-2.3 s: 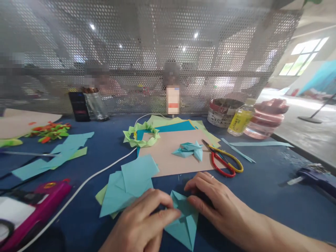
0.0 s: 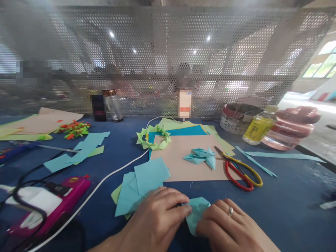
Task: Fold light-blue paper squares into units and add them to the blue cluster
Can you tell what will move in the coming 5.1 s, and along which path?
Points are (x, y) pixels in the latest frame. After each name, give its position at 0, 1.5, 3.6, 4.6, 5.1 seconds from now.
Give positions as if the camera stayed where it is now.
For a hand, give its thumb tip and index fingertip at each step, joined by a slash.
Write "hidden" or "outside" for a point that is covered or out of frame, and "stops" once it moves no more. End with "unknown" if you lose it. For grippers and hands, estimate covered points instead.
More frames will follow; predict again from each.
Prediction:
light-blue folded paper unit: (196, 213) (196, 217) (199, 216) (197, 220) (194, 220)
left hand: (184, 212)/(197, 212) (184, 229)/(193, 234) (185, 232)/(187, 239) (185, 215)/(200, 219) (183, 220)/(196, 221)
right hand: (210, 222)/(200, 233) (204, 228)/(210, 249) (218, 222)/(207, 195) (208, 223)/(211, 234) (209, 230)/(202, 234)

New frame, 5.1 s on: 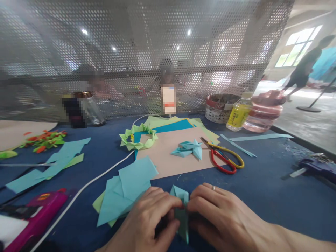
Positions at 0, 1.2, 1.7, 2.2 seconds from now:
light-blue folded paper unit: (181, 210) (182, 229) (178, 238) (173, 236)
right hand: (196, 216)/(189, 222) (199, 221)/(193, 243) (191, 230)/outside (187, 236)/(198, 244)

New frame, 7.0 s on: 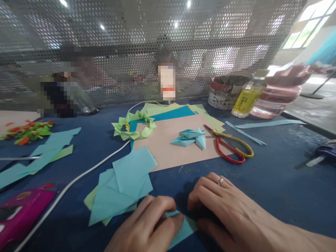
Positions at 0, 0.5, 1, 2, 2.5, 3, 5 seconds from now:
light-blue folded paper unit: (182, 227) (178, 222) (173, 237) (167, 220) (170, 214) (176, 225) (173, 213)
right hand: (206, 216)/(191, 211) (192, 221)/(198, 237) (213, 235)/outside (178, 226)/(176, 202) (173, 209)/(182, 214) (183, 211)/(172, 196) (189, 217)/(190, 227)

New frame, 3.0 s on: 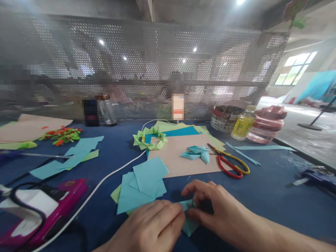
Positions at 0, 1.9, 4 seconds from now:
light-blue folded paper unit: (188, 216) (183, 213) (178, 212)
left hand: (179, 222)/(189, 220) (172, 214)/(172, 221) unknown
right hand: (192, 210)/(183, 197) (196, 218)/(197, 225) (188, 206)/(179, 199)

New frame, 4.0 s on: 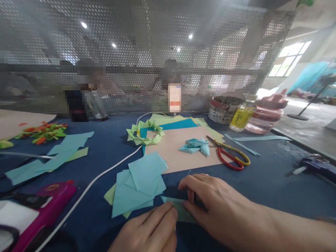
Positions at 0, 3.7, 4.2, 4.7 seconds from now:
light-blue folded paper unit: (180, 210) (191, 227) stops
right hand: (190, 202)/(181, 196) (198, 226)/(197, 225) (204, 230)/(195, 231) (206, 241)/(205, 247)

